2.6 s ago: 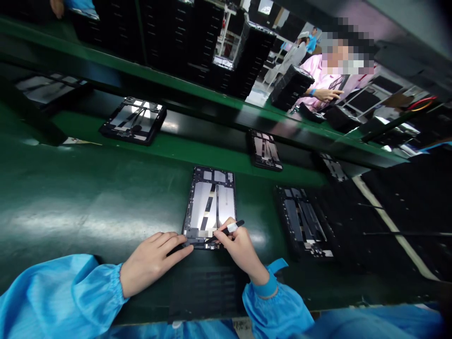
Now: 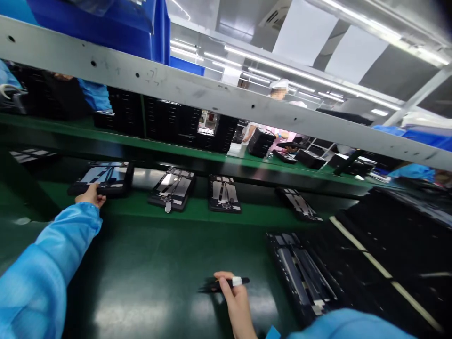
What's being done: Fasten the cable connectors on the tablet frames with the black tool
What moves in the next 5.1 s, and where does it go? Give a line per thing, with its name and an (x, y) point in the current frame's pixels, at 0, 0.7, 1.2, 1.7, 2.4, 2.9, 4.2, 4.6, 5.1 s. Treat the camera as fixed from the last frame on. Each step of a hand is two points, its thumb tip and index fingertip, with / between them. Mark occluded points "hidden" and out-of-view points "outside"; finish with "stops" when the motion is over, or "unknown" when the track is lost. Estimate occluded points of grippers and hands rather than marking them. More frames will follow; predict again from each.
black tweezers with white label: (227, 283) (245, 299) (250, 327) outside outside outside outside outside outside
open tablet frame: (103, 178) (188, 282) (202, 281) stops
left hand: (112, 169)/(110, 173) (172, 326)/(173, 334) outside/(174, 299) (179, 337)/(181, 337) outside outside outside outside outside
right hand: (221, 276)/(213, 277) (233, 284)/(227, 273) outside/(232, 299) (206, 336)/(197, 324) outside/(183, 322) outside/(185, 321) outside outside outside

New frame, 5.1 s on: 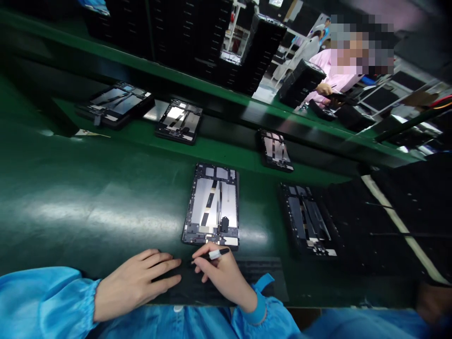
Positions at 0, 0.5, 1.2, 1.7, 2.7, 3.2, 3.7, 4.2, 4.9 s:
black tweezers with white label: (211, 255) (202, 254) (214, 215) (213, 215) (230, 226) (228, 226) (226, 226) (244, 220) (225, 228)
open tablet frame: (213, 204) (213, 204) (213, 204) (213, 204) (213, 204) (213, 204) (213, 204) (213, 204) (173, 133)
left hand: (168, 285)/(182, 279) (171, 283)/(183, 277) (177, 246)/(188, 244) (176, 247)/(188, 243) (179, 245)/(194, 240) (180, 244)/(193, 240) (176, 242)/(195, 238) (178, 240)/(196, 239) (173, 159)/(174, 153)
right hand: (194, 259)/(192, 260) (186, 257)/(190, 261) (193, 218)/(203, 222) (193, 218)/(203, 223) (217, 225)/(221, 229) (216, 226)/(218, 232) (215, 226)/(217, 232) (231, 215)/(231, 223) (225, 222)/(221, 230)

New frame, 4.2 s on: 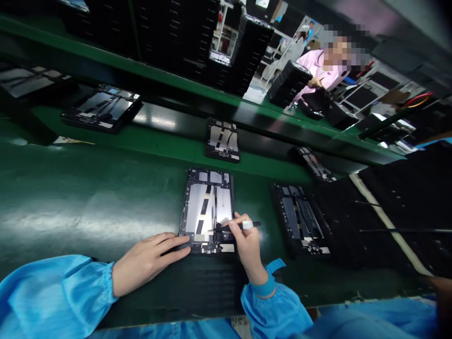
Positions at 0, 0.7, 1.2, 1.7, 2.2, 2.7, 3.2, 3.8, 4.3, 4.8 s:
black tweezers with white label: (240, 226) (221, 235) (221, 231) (221, 227) (261, 237) (249, 238) (211, 256) (208, 255) (212, 257) (222, 264)
open tablet frame: (208, 210) (163, 139) (149, 111) stops
open tablet frame: (102, 106) (102, 106) (72, 97) (93, 110) (200, 211) (209, 213) stops
left hand: (172, 251)/(191, 249) (165, 165)/(166, 158) (90, 111)/(85, 112) (76, 109)/(74, 131) (182, 254)/(195, 261) (178, 254)/(185, 226) (193, 254)/(193, 254) (176, 258)/(190, 249) (178, 256)/(192, 250) (181, 257)/(192, 249)
right hand: (226, 222)/(227, 230) (221, 228)/(217, 237) unknown

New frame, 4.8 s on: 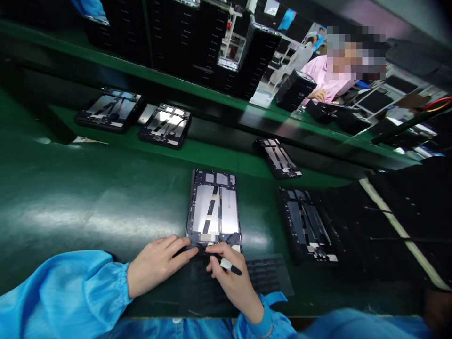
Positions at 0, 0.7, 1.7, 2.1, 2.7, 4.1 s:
black tweezers with white label: (225, 264) (223, 265) (213, 261) (219, 260) (215, 224) (215, 224)
left hand: (184, 254)/(195, 247) (176, 256)/(192, 251) (169, 289)/(186, 289) (176, 292)/(187, 291) (182, 255)/(190, 251) (178, 254)/(190, 251)
right hand: (210, 256)/(205, 255) (211, 262)/(203, 258) (195, 266)/(198, 268) (203, 258)/(208, 265) (198, 228)/(207, 231) (198, 227)/(204, 232)

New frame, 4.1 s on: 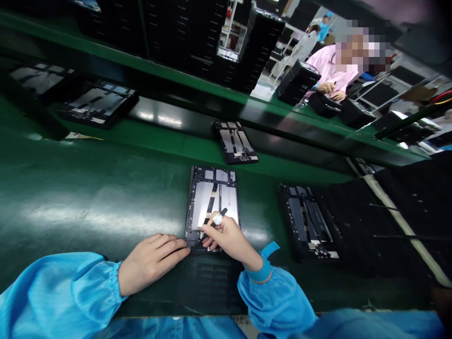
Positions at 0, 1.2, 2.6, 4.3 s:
black tweezers with white label: (215, 222) (227, 230) (228, 230) hidden
open tablet frame: (213, 207) (213, 207) (213, 207) (186, 132)
left hand: (177, 253)/(189, 249) (173, 251)/(192, 248) (189, 252)/(202, 246) (168, 132)/(168, 131)
right hand: (197, 226)/(204, 230) (213, 231)/(217, 236) (213, 231)/(217, 234) unknown

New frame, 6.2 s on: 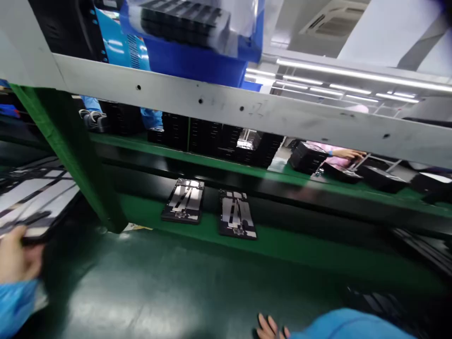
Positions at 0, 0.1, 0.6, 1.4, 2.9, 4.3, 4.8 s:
open tablet frame: hidden hidden outside (277, 338) stops

